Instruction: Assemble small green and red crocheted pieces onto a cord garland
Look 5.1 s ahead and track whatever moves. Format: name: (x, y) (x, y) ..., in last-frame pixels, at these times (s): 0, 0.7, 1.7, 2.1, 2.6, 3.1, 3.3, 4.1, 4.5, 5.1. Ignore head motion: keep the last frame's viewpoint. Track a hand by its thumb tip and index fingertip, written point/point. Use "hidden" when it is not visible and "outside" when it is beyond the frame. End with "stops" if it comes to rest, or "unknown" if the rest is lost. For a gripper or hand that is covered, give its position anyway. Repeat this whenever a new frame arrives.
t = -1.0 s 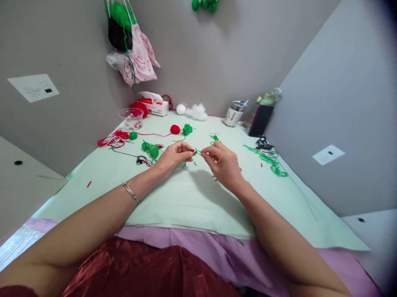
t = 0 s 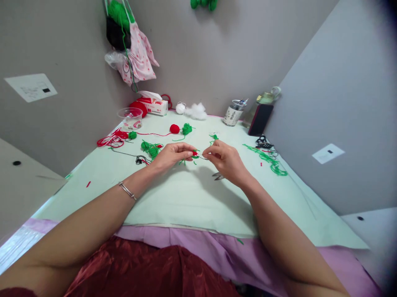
small red and green crocheted piece: (195, 155) (197, 158) (199, 161) (196, 158) (196, 160) (191, 153) (189, 152) (189, 148) (192, 150) (193, 151)
orange thread snips: (219, 176) (219, 176) (219, 176) (219, 176) (219, 176) (219, 176) (219, 176) (226, 172) (210, 150) (204, 154)
left hand: (195, 154)/(196, 151) (197, 155)/(198, 154) (199, 159)/(199, 157) (197, 155)/(195, 154) (198, 158)/(194, 157) (191, 152)/(189, 148) (190, 150)/(190, 147) (190, 147)/(187, 145) (193, 150)/(188, 148) (194, 152)/(190, 149)
right hand: (206, 155)/(202, 159) (204, 156)/(201, 158) (204, 157)/(203, 158) (201, 157)/(196, 159) (202, 149)/(202, 155) (217, 144)/(217, 146) (223, 167)/(218, 162) (216, 171)/(221, 175) (204, 155)/(208, 158) (202, 159)/(203, 161)

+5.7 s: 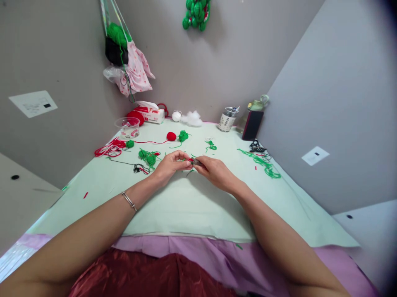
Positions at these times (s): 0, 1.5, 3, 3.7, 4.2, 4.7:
small red and green crocheted piece: (190, 162) (131, 138) hidden hidden hidden hidden
orange thread snips: (197, 163) (213, 160) (207, 164) hidden hidden hidden
long dark cord: (138, 168) (138, 168) (138, 168) (184, 153) (189, 159) (183, 145)
left hand: (192, 162)/(189, 160) (131, 138)/(131, 136) unknown
right hand: (196, 167)/(197, 169) (209, 163)/(212, 164) (209, 158)/(208, 163) (196, 160)/(194, 169) (208, 152)/(204, 162) (204, 157)/(202, 165)

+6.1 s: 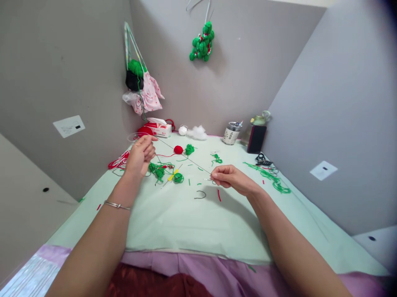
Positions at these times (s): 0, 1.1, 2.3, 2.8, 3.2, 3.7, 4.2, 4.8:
long dark cord: (184, 157) (205, 175) (201, 169) stops
left hand: (154, 136)/(156, 141) (207, 170)/(210, 180) (197, 167)/(199, 175) (202, 173)/(202, 180) (199, 173)/(203, 179) (199, 176)/(206, 181) (200, 176)/(205, 184) (200, 177)/(208, 173)
right hand: (212, 175)/(213, 181) (209, 174)/(211, 181) (210, 176)/(207, 176) (206, 172)/(206, 174) (210, 175)/(205, 177) (205, 175)/(200, 178) stops

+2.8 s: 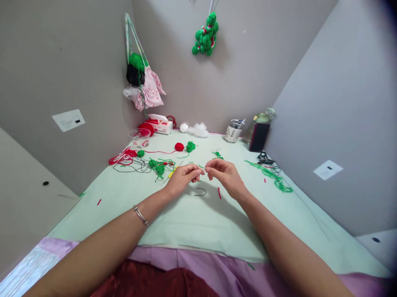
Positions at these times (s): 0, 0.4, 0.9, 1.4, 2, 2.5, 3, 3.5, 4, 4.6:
left hand: (202, 170)/(202, 177) (199, 170)/(203, 176) (200, 173)/(206, 178) (200, 173)/(205, 181) (201, 174)/(208, 170) (199, 175)/(208, 170) (199, 172)/(206, 170) (202, 170)/(200, 173) (202, 170)/(199, 175) (200, 170)/(203, 172)

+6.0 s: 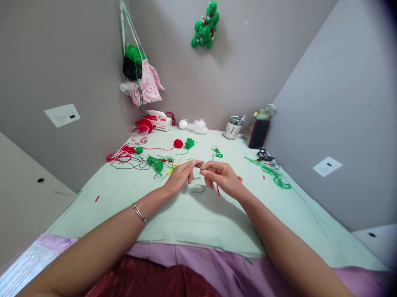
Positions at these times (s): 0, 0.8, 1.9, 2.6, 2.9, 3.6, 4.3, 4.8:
long dark cord: (200, 167) (201, 166) (201, 166) (201, 166) (202, 165) (202, 167) (202, 166) (199, 155)
left hand: (197, 161)/(205, 165) (202, 170)/(207, 178) (200, 171)/(206, 176) (201, 172)/(207, 166) (199, 172)/(206, 167) (197, 173)/(206, 166) (201, 167)/(200, 168) (180, 152)/(178, 154)
right hand: (202, 170)/(202, 173) (203, 166)/(201, 172) (203, 168)/(200, 170) (204, 169)/(201, 171) (204, 169)/(202, 171) (206, 168)/(205, 173) (204, 167)/(204, 172) (217, 163)/(215, 166)

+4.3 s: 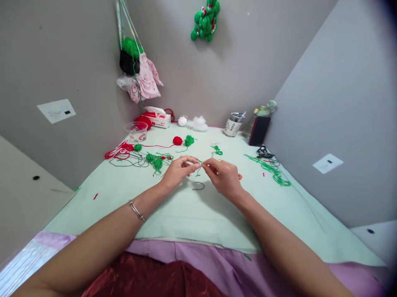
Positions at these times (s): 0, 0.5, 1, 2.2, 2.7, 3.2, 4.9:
long dark cord: (202, 163) (199, 153) (202, 164) (235, 172) (216, 152) (208, 161) (191, 187)
left hand: (201, 165)/(200, 165) (180, 149)/(177, 152) (199, 164)/(199, 162) (191, 191)/(184, 198) (141, 147)/(135, 160) unknown
right hand: (204, 164)/(204, 170) (217, 160)/(215, 163) (208, 164)/(206, 167) unknown

